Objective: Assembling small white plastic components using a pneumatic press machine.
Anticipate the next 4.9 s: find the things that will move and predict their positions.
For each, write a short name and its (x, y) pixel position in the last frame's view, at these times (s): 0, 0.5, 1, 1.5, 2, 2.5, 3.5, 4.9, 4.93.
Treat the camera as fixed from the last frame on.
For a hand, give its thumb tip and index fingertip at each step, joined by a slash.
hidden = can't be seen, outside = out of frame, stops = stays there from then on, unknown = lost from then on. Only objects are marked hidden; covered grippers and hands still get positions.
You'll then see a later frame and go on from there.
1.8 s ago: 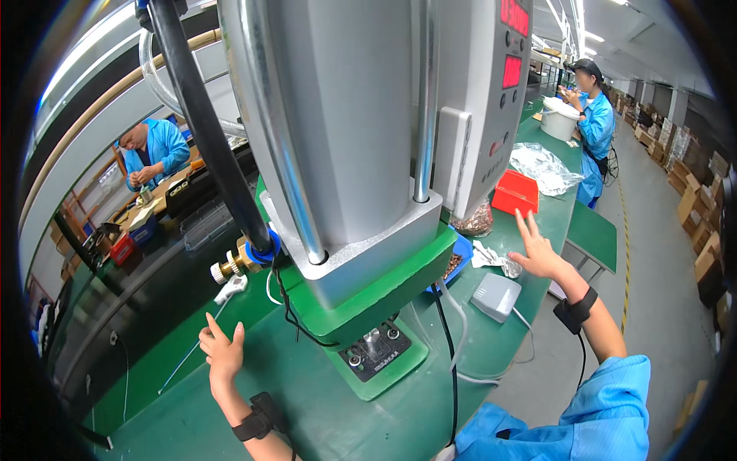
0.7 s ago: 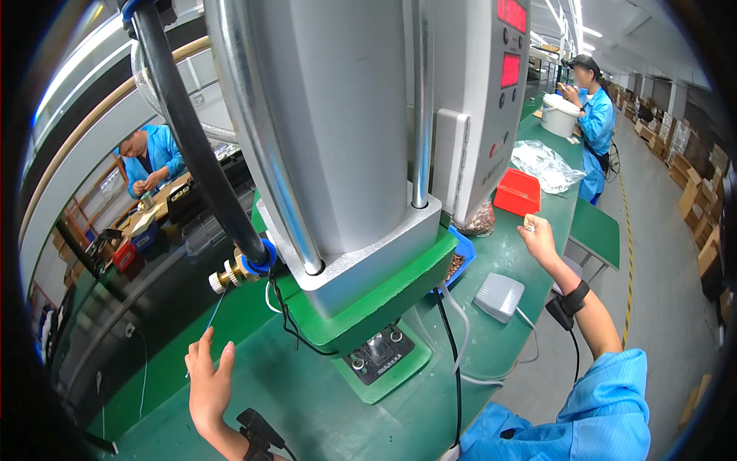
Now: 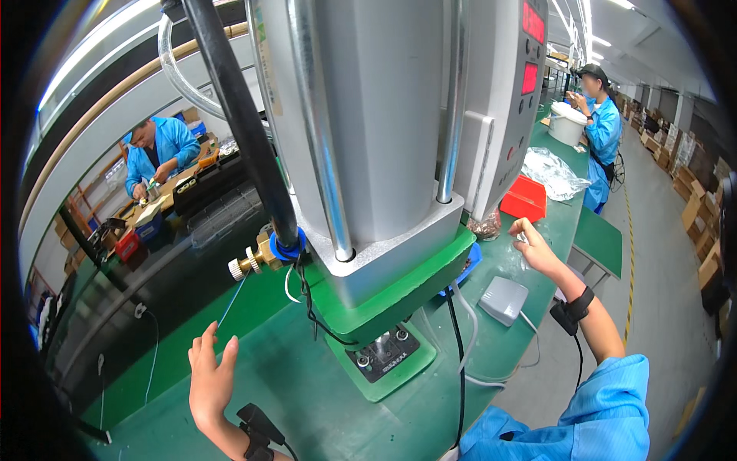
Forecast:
crumpled white cloth: (522, 240) (512, 260) (508, 255) (506, 259) (490, 253) (493, 257) (502, 269) stops
white plastic component with wire: (139, 310) (139, 310) (139, 310) (139, 310) (139, 310) (139, 310) (202, 260) (313, 360) (322, 357)
left hand: (234, 343)/(214, 327) (233, 344)/(215, 328) (236, 345)/(217, 330) (236, 345)/(219, 331) (235, 345)/(218, 332) (235, 348)/(215, 335) (238, 336)/(231, 342) (327, 373)/(300, 343) (334, 370)/(307, 340)
right hand: (512, 244)/(515, 231) (510, 272)/(514, 244) (506, 257)/(514, 265) (510, 252)/(507, 247) (500, 258)/(498, 236) (497, 254)/(507, 261) (501, 265)/(493, 231) (449, 251)/(451, 250) (449, 251)/(450, 249)

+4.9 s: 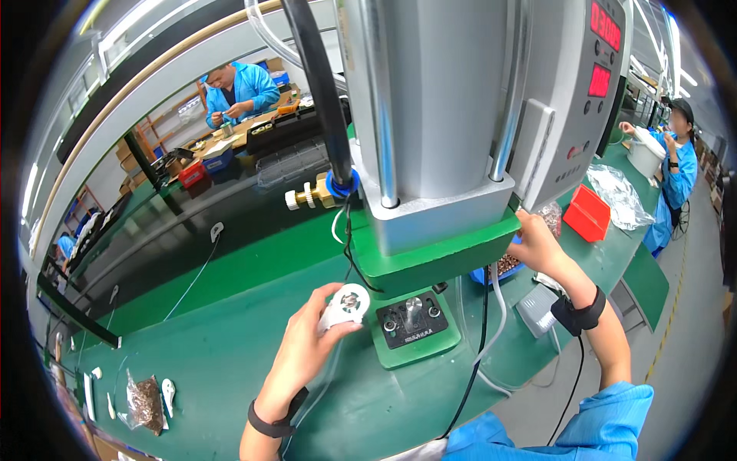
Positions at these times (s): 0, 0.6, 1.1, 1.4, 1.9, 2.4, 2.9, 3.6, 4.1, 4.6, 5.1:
white plastic component with wire: (346, 307) (406, 306) (390, 308) (387, 308) (384, 309) (385, 315) (323, 279) hidden hidden hidden hidden
white plastic component with wire: (217, 230) (217, 230) (217, 230) (217, 230) (217, 230) (217, 230) (217, 230) (307, 189) (297, 292) (327, 285) (387, 305)
left hand: (357, 328)/(340, 292) (419, 324)/(401, 292) (417, 322)/(406, 301) (418, 322)/(405, 300) (417, 322)/(402, 300) (397, 328)/(380, 311) (321, 304)/(306, 318) (280, 267)/(272, 266) (280, 366)/(268, 355) (339, 294)/(321, 273) (401, 316)/(388, 278)
right hand: (501, 244)/(503, 242) (455, 291)/(452, 278) (422, 301)/(415, 290) (449, 304)/(438, 286) (512, 310)/(522, 269) (515, 306)/(526, 263) (519, 306)/(532, 262) (512, 311)/(530, 263) (506, 302)/(515, 257) (486, 253)/(484, 250) (488, 244)/(492, 241)

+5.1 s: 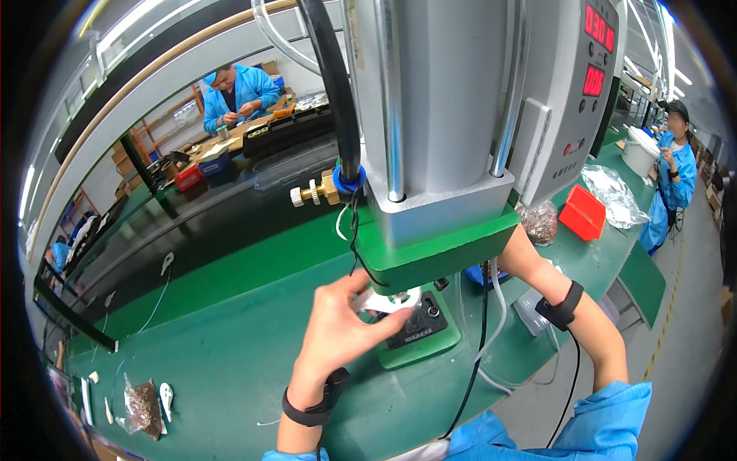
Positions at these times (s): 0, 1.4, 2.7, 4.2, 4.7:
white plastic component with wire: (389, 301) (406, 313) (396, 321) (309, 211) (309, 211)
white plastic component with wire: (167, 262) (167, 262) (167, 262) (167, 262) (248, 224)
left hand: (401, 314)/(387, 277) (427, 320)/(403, 289) (396, 338)/(378, 313) (293, 234)/(282, 239) (265, 276)/(258, 279)
right hand: (484, 245)/(488, 242) (418, 302)/(412, 290) (520, 307)/(536, 265) stops

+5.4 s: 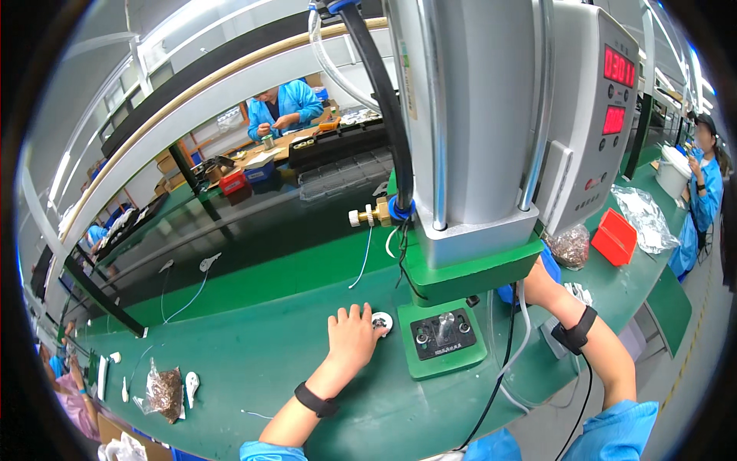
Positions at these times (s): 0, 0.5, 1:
white plastic component with wire: (380, 324) (390, 315) (469, 301)
left hand: (382, 332)/(364, 310) (379, 333)/(363, 309) (442, 334)/(428, 308)
right hand: (512, 281)/(512, 280) (529, 281)/(527, 274) (524, 297)/(521, 287)

